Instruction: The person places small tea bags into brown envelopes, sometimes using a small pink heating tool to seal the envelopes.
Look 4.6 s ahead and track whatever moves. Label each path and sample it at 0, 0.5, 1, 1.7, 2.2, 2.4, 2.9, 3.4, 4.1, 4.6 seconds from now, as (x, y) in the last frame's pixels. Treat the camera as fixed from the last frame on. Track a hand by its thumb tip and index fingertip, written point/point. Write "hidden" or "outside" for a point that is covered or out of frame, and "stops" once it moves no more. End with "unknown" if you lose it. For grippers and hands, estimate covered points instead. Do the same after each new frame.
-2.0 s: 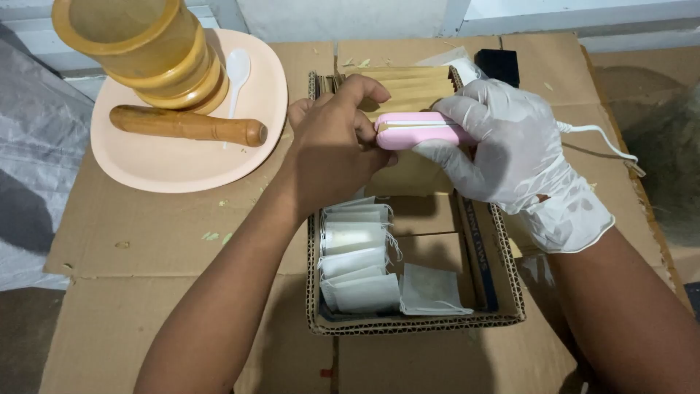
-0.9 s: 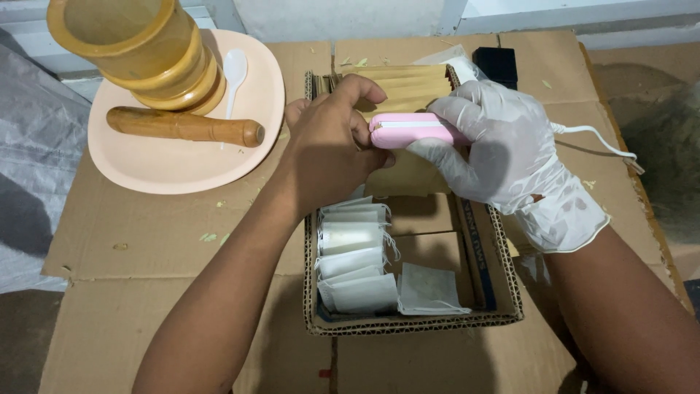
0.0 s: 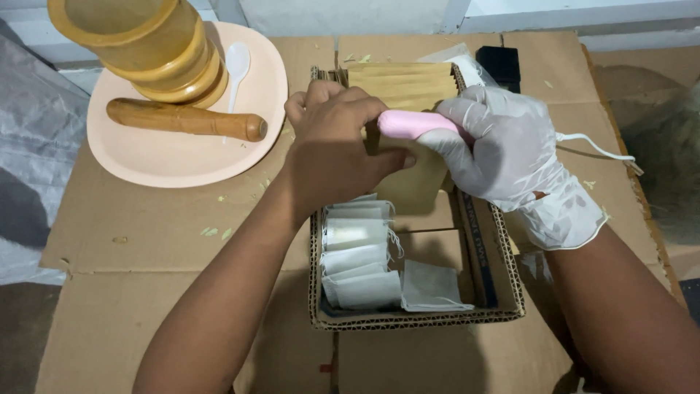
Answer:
pink heat sealing iron: (446, 125) (450, 126) (455, 124) (437, 124) (437, 125) (436, 124) (432, 126) (426, 127) (420, 132) (418, 133)
left hand: (416, 161)/(387, 140) (403, 162)/(399, 110) (406, 157)/(397, 135) (404, 162)/(401, 131) (401, 161)/(392, 138) (401, 162)/(392, 137) (432, 178)/(404, 108) (408, 168)/(403, 129) (409, 172)/(405, 130) (415, 167)/(398, 143)
right hand: (427, 131)/(440, 120) (430, 131)/(433, 118) (431, 128)/(433, 129) (432, 125)/(447, 148) (429, 125)/(473, 158) (430, 128)/(468, 155) (426, 128)/(477, 158) stops

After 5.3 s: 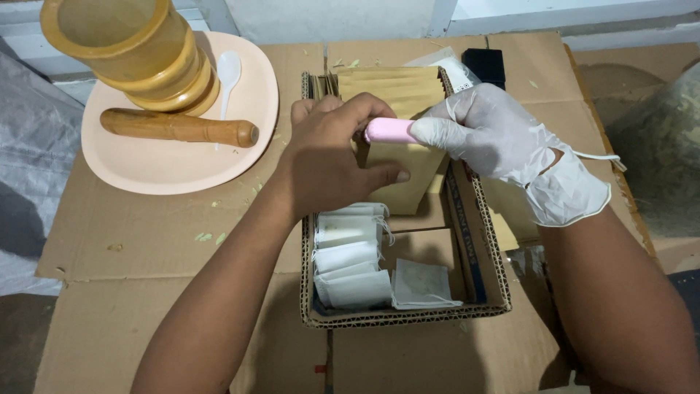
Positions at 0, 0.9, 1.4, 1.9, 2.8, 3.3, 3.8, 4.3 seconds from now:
brown paper envelope: (401, 175) (407, 169) (412, 186) (425, 177) (407, 177) stops
left hand: (412, 177)/(390, 125) (404, 158)/(388, 152) (434, 158)/(406, 104) (437, 155)/(402, 133) (403, 165)/(397, 121) (396, 164)/(396, 124) (397, 172)/(395, 126) (390, 174)/(396, 123)
right hand: (410, 130)/(462, 153) (412, 135)/(426, 161) (406, 131)/(438, 163) (409, 138)/(435, 165) (417, 125)/(452, 153) (417, 122)/(444, 148) (420, 125)/(440, 148) (423, 128)/(432, 149)

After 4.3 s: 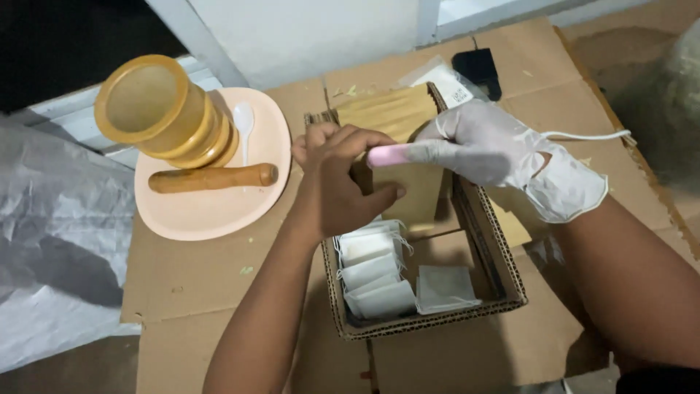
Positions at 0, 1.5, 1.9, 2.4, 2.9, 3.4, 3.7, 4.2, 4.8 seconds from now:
left hand: (398, 196)/(395, 150) (403, 194)/(394, 159) (400, 192)/(391, 160) (400, 193)/(390, 163) (401, 192)/(389, 164) (402, 192)/(389, 167) (400, 194)/(389, 171) (402, 192)/(390, 165) (401, 191)/(395, 158)
right hand: (422, 146)/(435, 163) (418, 156)/(421, 167) (418, 157)/(423, 169) (417, 159)/(422, 169) (414, 159)/(418, 168) (420, 155)/(419, 163) (421, 155)/(420, 162) (418, 158)/(415, 166) (418, 157)/(413, 166)

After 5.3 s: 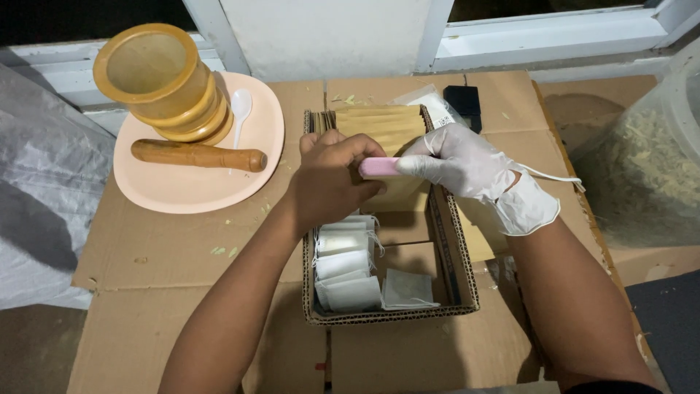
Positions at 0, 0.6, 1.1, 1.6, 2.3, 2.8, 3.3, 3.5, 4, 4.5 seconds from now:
pink heat sealing iron: (394, 166) (392, 168) (392, 168) (392, 168) (394, 168) (426, 153) (414, 163) (419, 162) (425, 161) (447, 145)
left hand: (381, 189)/(380, 163) (382, 193)/(377, 168) (377, 187)/(375, 166) (388, 195)/(379, 161) (384, 196)/(377, 164) (386, 189)/(378, 156) (376, 186)/(377, 163) (375, 188)/(380, 163) (381, 181)/(377, 156) (374, 186)/(374, 142)
right hand: (401, 163)/(397, 171) (400, 165)/(396, 173) (399, 164)/(394, 169) (394, 160)/(390, 164) (396, 159)/(393, 158) (411, 159)/(411, 155) (409, 165)/(407, 159) (407, 168)/(407, 162) (402, 173)/(400, 157) (414, 152)/(418, 137)

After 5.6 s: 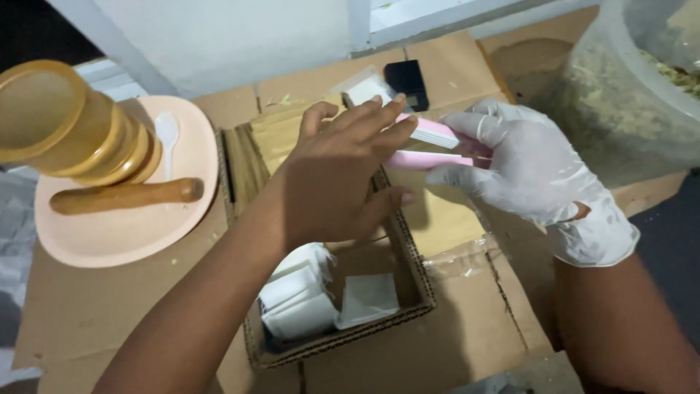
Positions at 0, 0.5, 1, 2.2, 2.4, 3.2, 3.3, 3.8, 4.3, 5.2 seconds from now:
pink heat sealing iron: (477, 153) (515, 144) (485, 135) (462, 122) (451, 143) (469, 186) (472, 193) (491, 237) stops
brown paper envelope: (400, 181) (453, 185) (453, 189) (435, 174) (428, 181) (394, 186) (375, 194) (310, 199) (307, 198) (294, 198)
left hand: (415, 195)/(413, 122) (452, 184)/(467, 125) (458, 183)/(471, 153) (453, 210)/(442, 137) (442, 213)/(432, 131) (422, 226)/(414, 126) (403, 239)/(390, 133) (296, 263)/(280, 159) (266, 226)/(258, 169) (263, 197)/(265, 203)
right hand: (431, 173)/(431, 127) (464, 175)/(495, 155) (445, 165)/(483, 167) (433, 146)/(458, 138) (433, 159)/(446, 136) (405, 174)/(412, 124) (386, 179)/(393, 130) (313, 188)/(302, 149) (311, 185)/(289, 152) (284, 184)/(284, 148)

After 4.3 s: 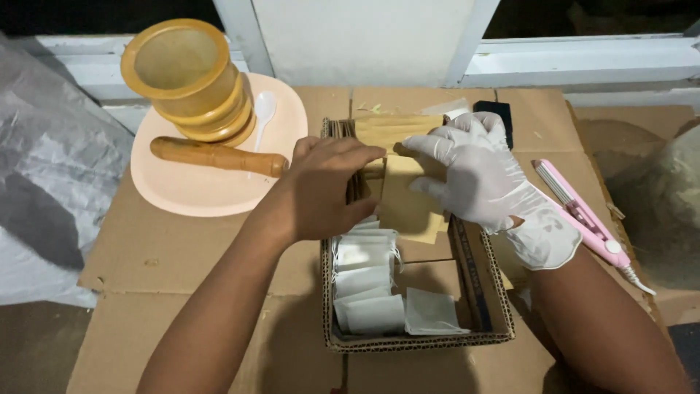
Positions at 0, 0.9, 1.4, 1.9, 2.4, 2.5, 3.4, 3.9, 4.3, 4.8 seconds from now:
left hand: (375, 207)/(380, 156) (380, 181)/(380, 186) (379, 177)/(380, 178) (390, 181)/(381, 168) (375, 167)/(381, 174) (380, 173)/(380, 173) (383, 183)/(382, 169) (378, 175)/(385, 171) (379, 175)/(399, 178) (387, 180)/(406, 168)
right hand: (416, 183)/(403, 150) (415, 172)/(420, 142) (425, 159)/(416, 134) (431, 152)/(422, 114) (424, 172)/(400, 129) (423, 174)/(399, 140) (426, 163)/(416, 130) (429, 169)/(422, 135) (420, 181)/(411, 140) (421, 192)/(415, 171)

